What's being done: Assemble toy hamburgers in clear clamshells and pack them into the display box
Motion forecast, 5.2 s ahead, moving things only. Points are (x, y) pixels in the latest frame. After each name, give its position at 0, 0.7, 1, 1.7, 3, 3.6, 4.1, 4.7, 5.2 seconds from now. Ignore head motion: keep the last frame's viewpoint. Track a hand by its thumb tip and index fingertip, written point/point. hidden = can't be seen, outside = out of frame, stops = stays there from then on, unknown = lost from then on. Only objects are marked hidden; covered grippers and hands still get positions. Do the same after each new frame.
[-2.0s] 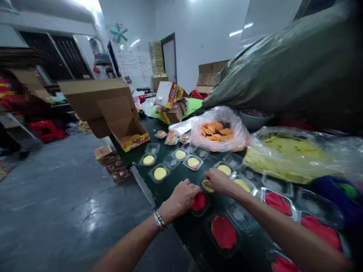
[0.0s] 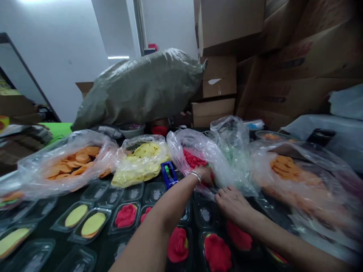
red scalloped toy slice: hidden (145, 194) (60, 252) outside (16, 245) stops
red scalloped toy slice: hidden hidden hidden hidden hidden (52, 220) (65, 227) (56, 240) (82, 230)
left hand: (218, 182)/(215, 173) (145, 199)/(145, 183) (68, 226)/(71, 235) outside/(28, 269) (50, 229)/(51, 225) (49, 226)/(59, 209) (54, 229)/(64, 219) (36, 264)/(67, 224) (47, 232)/(52, 241)
right hand: (221, 202)/(218, 204) (145, 205)/(152, 197) (72, 256)/(91, 258) outside (81, 217)/(79, 218) (68, 224)/(65, 213) (67, 237)/(75, 222) (65, 245)/(67, 225) (84, 227)/(78, 228)

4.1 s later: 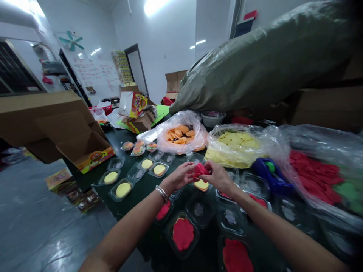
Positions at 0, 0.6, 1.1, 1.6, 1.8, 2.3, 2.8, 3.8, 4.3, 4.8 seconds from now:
red scalloped toy slice: (200, 171) (200, 176) (212, 178) (200, 176) (201, 178) (205, 180) (203, 180) (203, 180) (205, 181) (202, 183)
left hand: (199, 169)/(197, 166) (198, 184)/(203, 169) (197, 169)/(196, 175) (200, 178)/(200, 176) (204, 176)/(202, 177) (208, 181)/(206, 178) (196, 174)/(196, 173) (199, 176)/(201, 173) (201, 183)/(202, 184) (199, 185)/(202, 185)
right hand: (201, 177)/(203, 171) (206, 182)/(200, 170) (213, 176)/(208, 175) (205, 178)/(204, 175) (204, 183)/(205, 180) (210, 176)/(210, 178) (213, 179)/(211, 178) (210, 178)/(209, 179) (209, 181)/(204, 180) (206, 180)/(202, 181)

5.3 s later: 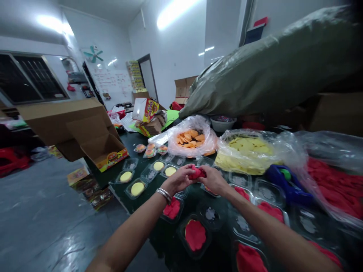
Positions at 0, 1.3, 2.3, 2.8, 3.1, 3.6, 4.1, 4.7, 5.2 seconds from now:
red scalloped toy slice: (196, 173) (184, 177) (167, 175) (166, 162) (168, 167) (167, 170) (162, 171) stops
red scalloped toy slice: hidden hidden (189, 180) hidden hidden hidden hidden (168, 170) (165, 173)
left hand: (198, 170)/(197, 167) (191, 183)/(190, 177) (170, 177)/(170, 171) (171, 163)/(169, 158) (167, 168)/(168, 168) (171, 174)/(172, 175) (171, 169)/(170, 168) (169, 171)/(167, 170) (165, 172)/(166, 169)
right hand: (201, 178)/(198, 173) (189, 177)/(189, 178) (189, 181)/(188, 177) (174, 163)/(176, 163) (179, 167)/(177, 168) (177, 171)/(175, 170) unknown

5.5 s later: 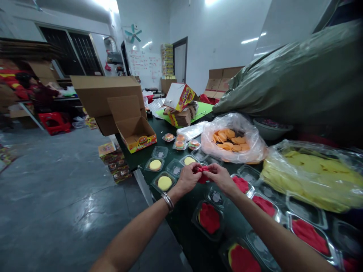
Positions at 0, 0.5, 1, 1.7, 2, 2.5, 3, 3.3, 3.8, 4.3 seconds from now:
red scalloped toy slice: (202, 173) (200, 171) (205, 176) (208, 184) (208, 184) (207, 185) (203, 179) (195, 163) (188, 159) (189, 161)
left hand: (201, 174)/(203, 169) (199, 173)/(201, 172) (206, 172)/(201, 169) (212, 176)/(210, 178) (212, 176)/(208, 176) (208, 175)/(208, 177) (203, 175)/(200, 172) (194, 158)/(194, 156) (182, 149)/(184, 147) (184, 159)/(188, 158)
right hand: (203, 172)/(205, 170) (203, 171)/(203, 172) (212, 176)/(210, 174) (215, 182)/(214, 181) (211, 179)/(212, 181) (212, 182)/(213, 183) (209, 175)/(209, 178) (198, 161)/(201, 162) (200, 161)/(200, 163) (194, 161)/(193, 161)

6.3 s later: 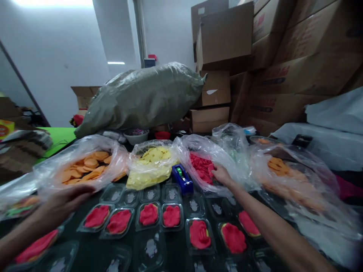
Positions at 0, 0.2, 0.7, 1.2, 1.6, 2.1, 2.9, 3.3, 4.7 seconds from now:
red scalloped toy slice: (211, 171) (181, 180) (51, 263) outside outside outside outside outside hidden
right hand: (204, 169)/(205, 170) (182, 180)/(181, 178) outside/(69, 255) outside outside outside outside outside (191, 170)/(192, 166)

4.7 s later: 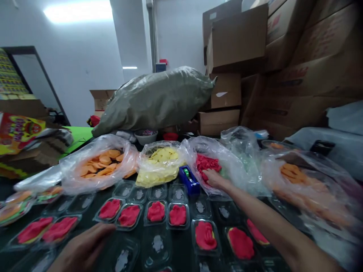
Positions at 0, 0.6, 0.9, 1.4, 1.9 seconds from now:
red scalloped toy slice: (205, 175) (156, 193) (98, 228) outside outside
left hand: (114, 238)/(122, 232) (155, 197)/(153, 194) (100, 231)/(99, 222) outside outside
right hand: (199, 171)/(200, 168) (157, 201)/(157, 195) (103, 233)/(103, 228) outside outside

